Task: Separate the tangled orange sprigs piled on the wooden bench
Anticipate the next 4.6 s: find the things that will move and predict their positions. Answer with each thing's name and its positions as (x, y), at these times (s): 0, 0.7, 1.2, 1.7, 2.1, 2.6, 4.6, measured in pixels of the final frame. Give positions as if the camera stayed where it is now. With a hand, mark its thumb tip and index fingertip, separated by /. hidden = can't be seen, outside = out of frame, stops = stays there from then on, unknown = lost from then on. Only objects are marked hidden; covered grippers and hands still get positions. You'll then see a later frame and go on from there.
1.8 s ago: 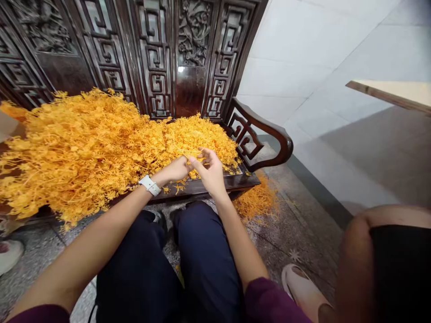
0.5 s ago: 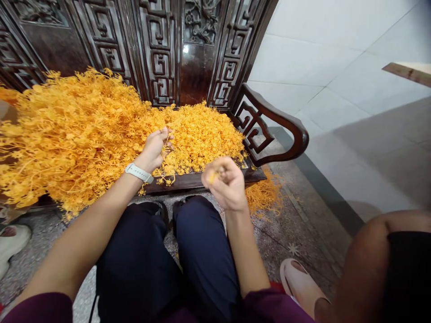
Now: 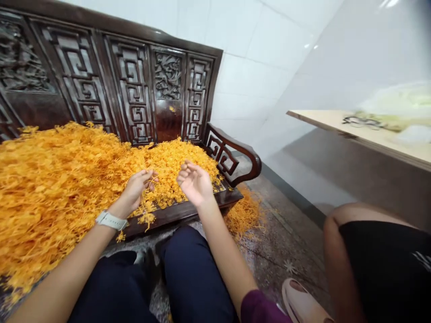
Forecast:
orange plastic sprig: (147, 196) (157, 196) (163, 190) (163, 189) (152, 190) (140, 190) (143, 191)
left hand: (156, 171)/(155, 174) (169, 176)/(167, 177) (174, 179)/(171, 170) (164, 159)/(163, 170) (155, 159)/(157, 169) (133, 160)/(135, 168) (147, 161)/(146, 170)
right hand: (193, 167)/(192, 165) (186, 175)/(190, 176) (189, 179)/(192, 178) (183, 180)/(181, 187) (170, 197)/(174, 208) outside (183, 185)/(181, 182)

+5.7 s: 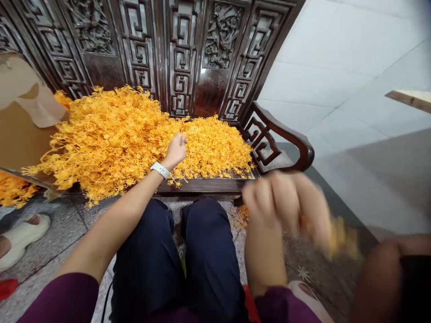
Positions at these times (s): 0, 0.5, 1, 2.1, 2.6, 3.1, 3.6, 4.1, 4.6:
orange plastic sprig: (181, 154) (188, 160) (195, 159) (181, 157) (194, 151) (185, 154) (179, 155) stops
left hand: (185, 137)/(185, 143) (194, 141)/(198, 142) (193, 146)/(202, 143) (190, 135)/(189, 141) (196, 120)/(199, 127) unknown

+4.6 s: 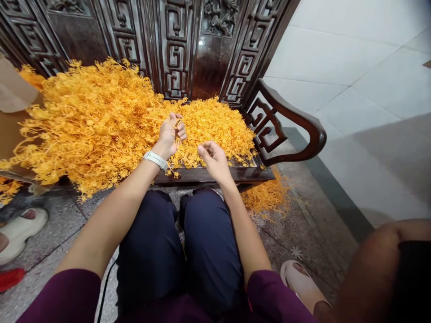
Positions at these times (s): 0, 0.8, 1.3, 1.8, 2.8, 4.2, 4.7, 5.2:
orange plastic sprig: (175, 144) (170, 148) (174, 147) (206, 152) (173, 148) (260, 197) (404, 244) hidden
left hand: (174, 110)/(179, 118) (166, 119)/(168, 121) (169, 114)/(173, 121) (211, 117)/(216, 125) (175, 122)/(176, 123) unknown
right hand: (197, 147)/(198, 153) (203, 219)/(205, 228) (244, 118)/(227, 125) (208, 152)/(208, 158) (240, 109)/(236, 110) (282, 209)/(273, 218) (352, 204)/(331, 191) (216, 238)/(216, 238)

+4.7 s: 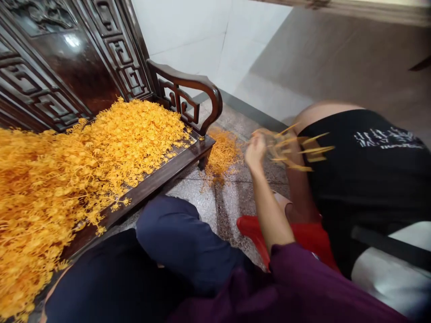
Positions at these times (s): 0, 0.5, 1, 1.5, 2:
right hand: (254, 139)/(241, 136) (202, 227)/(203, 227) (136, 200)/(141, 198) (114, 199)/(124, 202) (109, 151)/(113, 156)

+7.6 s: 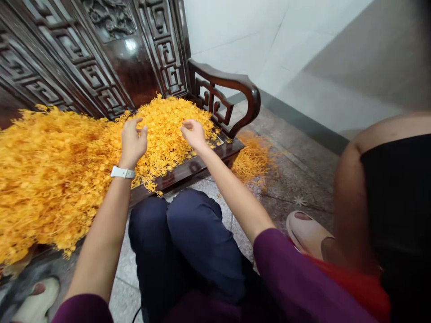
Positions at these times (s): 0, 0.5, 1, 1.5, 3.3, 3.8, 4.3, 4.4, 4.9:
orange plastic sprig: hidden hidden (67, 47) outside (156, 163) (150, 175) (143, 188) (142, 188) (134, 183)
left hand: (146, 124)/(144, 116) (139, 169)/(139, 169) (6, 46)/(53, 71) unknown
right hand: (178, 122)/(180, 121) (221, 185)/(222, 184) (209, 177)/(209, 174) (191, 150)/(191, 134) (161, 132)/(170, 129) (171, 169)/(178, 165) (177, 122)/(181, 124) (175, 127)/(177, 127) (150, 153)/(150, 166)

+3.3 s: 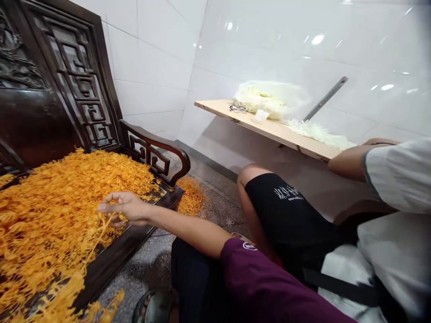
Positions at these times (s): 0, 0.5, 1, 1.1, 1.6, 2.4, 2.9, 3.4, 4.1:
orange plastic sprig: (84, 265) (70, 297) outside outside outside outside outside outside outside
right hand: (97, 210)/(108, 201) (118, 266)/(129, 253) (117, 189)/(121, 190) (115, 195)/(117, 195) (76, 254)/(70, 274) (66, 254)/(84, 246) (74, 245)/(93, 235) (78, 241)/(96, 232) (124, 269)/(129, 268)

